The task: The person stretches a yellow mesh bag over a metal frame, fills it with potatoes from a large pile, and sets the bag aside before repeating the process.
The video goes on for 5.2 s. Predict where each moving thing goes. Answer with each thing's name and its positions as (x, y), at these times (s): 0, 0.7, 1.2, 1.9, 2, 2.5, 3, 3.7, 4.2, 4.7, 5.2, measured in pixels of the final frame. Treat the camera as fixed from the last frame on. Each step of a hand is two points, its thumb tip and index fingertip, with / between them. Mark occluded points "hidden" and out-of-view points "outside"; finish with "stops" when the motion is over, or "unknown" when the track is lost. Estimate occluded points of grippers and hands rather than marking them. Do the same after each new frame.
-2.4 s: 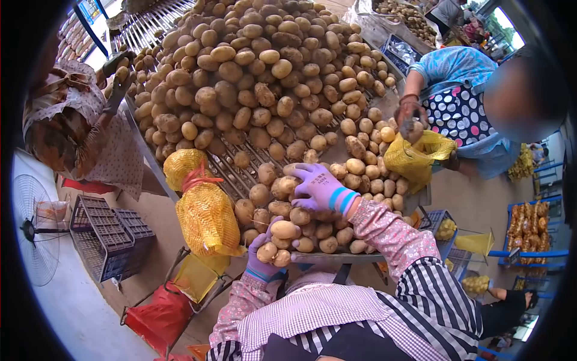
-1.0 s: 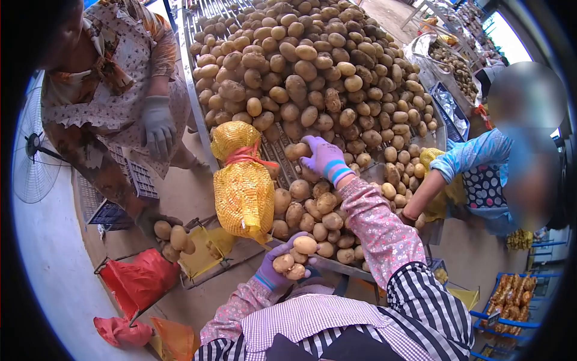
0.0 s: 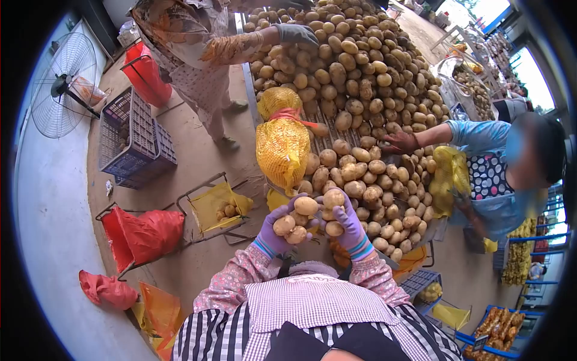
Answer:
handful of potatoes: (296, 221) (162, 272) (97, 256) (77, 286) hidden hidden hidden hidden hidden hidden hidden
left hand: (282, 208)/(304, 199) (179, 245)/(190, 235) (103, 257)/(112, 250) (129, 246)/(127, 227) (162, 281)/(163, 258) outside outside unknown
right hand: (337, 206)/(331, 187) (180, 260)/(183, 238) (100, 245)/(108, 237) (100, 264)/(104, 242) (131, 310)/(119, 252) unknown

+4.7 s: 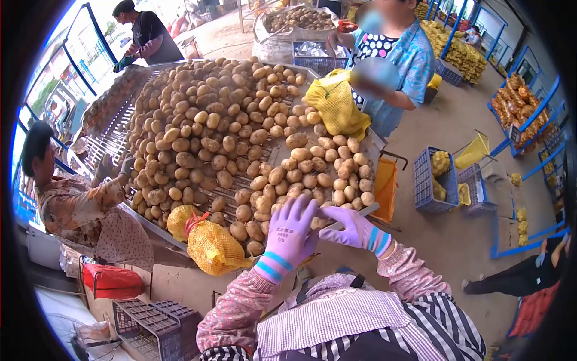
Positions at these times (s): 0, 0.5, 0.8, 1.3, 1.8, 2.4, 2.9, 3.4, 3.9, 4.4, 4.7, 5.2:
handful of potatoes: hidden hidden hidden hidden hidden hidden hidden hidden hidden (282, 168) (293, 181) (283, 208)
pair of potatoes: hidden hidden hidden hidden hidden hidden hidden hidden (328, 141) (334, 152) (320, 162) hidden
left hand: (315, 236)/(312, 201) (297, 223)/(282, 191) (312, 194)/(309, 169) (298, 135)/(291, 120) (332, 173)/(331, 153) (290, 172)/(275, 157) (302, 183)/(295, 167) (265, 164)/(256, 153) (283, 165)/(276, 153) (284, 161)/(285, 162) (275, 176)/(292, 168) (264, 212)/(280, 195)
right hand: (324, 237)/(321, 213) (309, 210)/(310, 178) (325, 180)/(324, 154) (362, 172)/(360, 160) (340, 154)/(339, 141) (270, 150)/(266, 137) (321, 165)/(317, 156) (352, 179)/(351, 180) (331, 146)/(327, 139) (332, 158)/(331, 148) (324, 150)/(312, 153) (290, 192)/(287, 185)

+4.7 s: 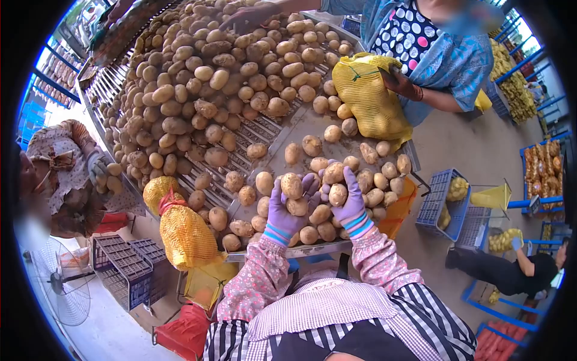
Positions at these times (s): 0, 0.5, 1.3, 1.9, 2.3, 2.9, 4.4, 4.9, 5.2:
handful of potatoes: (294, 194) (269, 233) (180, 355) hidden hidden hidden hidden hidden hidden
left hand: (273, 181)/(298, 176) (247, 227)/(272, 210) outside/(174, 353) (179, 312)/(182, 303) (250, 269)/(233, 245) (306, 242)/(307, 198) (226, 107)/(199, 92) (229, 89)/(211, 75) (269, 108)/(254, 80)
right hand: (346, 169)/(330, 166) (282, 226)/(281, 211) (209, 305)/(206, 294) (267, 291)/(265, 282) (335, 267)/(341, 255) (381, 223)/(397, 205) (356, 226)/(362, 208) (362, 212)/(363, 210) (358, 218)/(356, 214)

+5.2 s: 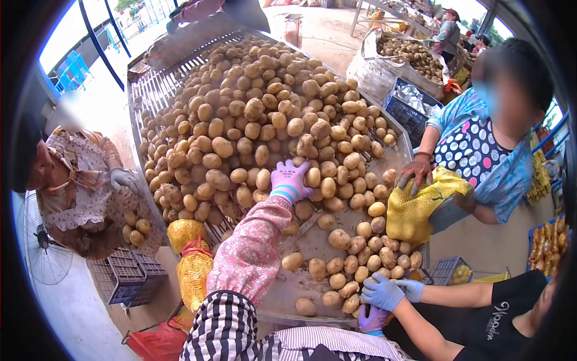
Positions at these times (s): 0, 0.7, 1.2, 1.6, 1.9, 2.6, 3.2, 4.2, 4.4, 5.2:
handful of large potatoes: hidden hidden hidden hidden hidden hidden hidden (302, 327) (301, 329) (255, 332)
left hand: (314, 193)/(306, 160) (220, 163)/(201, 149) (256, 191)/(242, 179) (313, 232)/(306, 211) (276, 214)/(262, 195) (268, 218)/(246, 199) (339, 289)/(339, 279) (294, 325)/(307, 314) (315, 337)/(316, 322) (234, 324)/(255, 315)
right hand: (364, 303)/(364, 299) (362, 307)/(370, 295) (363, 306)/(371, 294) (362, 308)/(369, 297) (363, 308)/(370, 297) (364, 307)/(371, 296) (362, 307)/(368, 296) (339, 279)/(349, 266) (334, 279)/(345, 261) (306, 283)/(320, 259)

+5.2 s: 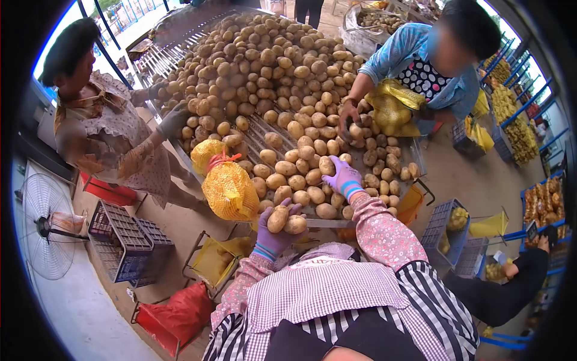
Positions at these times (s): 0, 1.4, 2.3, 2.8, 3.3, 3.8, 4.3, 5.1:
handful of large potatoes: (286, 221) (271, 259) (215, 300) (210, 269) (214, 260) hidden hidden hidden
long potato: (327, 168) (289, 193) (284, 194) (217, 266) hidden hidden hidden hidden
large pale potato: hidden hidden hidden hidden hidden (272, 177) (316, 152) (356, 205)
left hand: (265, 210)/(284, 199) (263, 271)/(268, 245) (200, 310)/(208, 289) (197, 275)/(204, 268) (222, 268)/(226, 264) (291, 222)/(292, 215) (284, 195)/(278, 186) (303, 167)/(294, 151)
right hand: (325, 178)/(333, 155) (296, 203)/(291, 180) (279, 216)/(276, 200) (208, 259)/(215, 256) (266, 216)/(264, 210) (276, 190)/(268, 173) (314, 159)/(312, 144) (350, 200)/(348, 202)

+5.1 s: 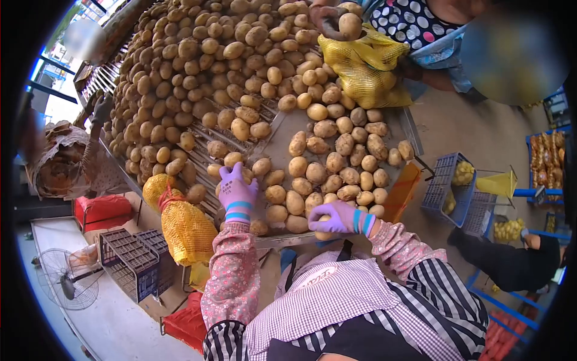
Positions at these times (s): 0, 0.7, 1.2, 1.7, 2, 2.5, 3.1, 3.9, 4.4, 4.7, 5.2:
handful of pale potatoes: (225, 188) (249, 205) (293, 216) (304, 207) (306, 206) (305, 202) (303, 206) (302, 202) (281, 222) (231, 290) (204, 293)
handful of brown potatoes: hidden (311, 171) (343, 181) (329, 166) (272, 132) (258, 152) (222, 137) (329, 148) (328, 188) (242, 262) (203, 285)
left hand: (255, 183)/(240, 165) (251, 205)/(249, 194) (295, 220)/(285, 203) (312, 213)/(297, 197) (313, 218)/(308, 194) (312, 212)/(312, 189) (308, 215)/(310, 195) (308, 212)/(307, 195) (284, 224)/(289, 199) (226, 293)/(228, 269) (196, 290)/(197, 283)
right hand: (313, 225)/(314, 221) (311, 180)/(310, 165) (348, 168)/(333, 164) (328, 157)/(317, 151) (260, 131)/(264, 114) (253, 156)/(253, 134) (216, 145)/(215, 122) (336, 132)/(322, 138) (344, 172)/(320, 171) (244, 253)/(235, 246) (194, 278)/(199, 272)

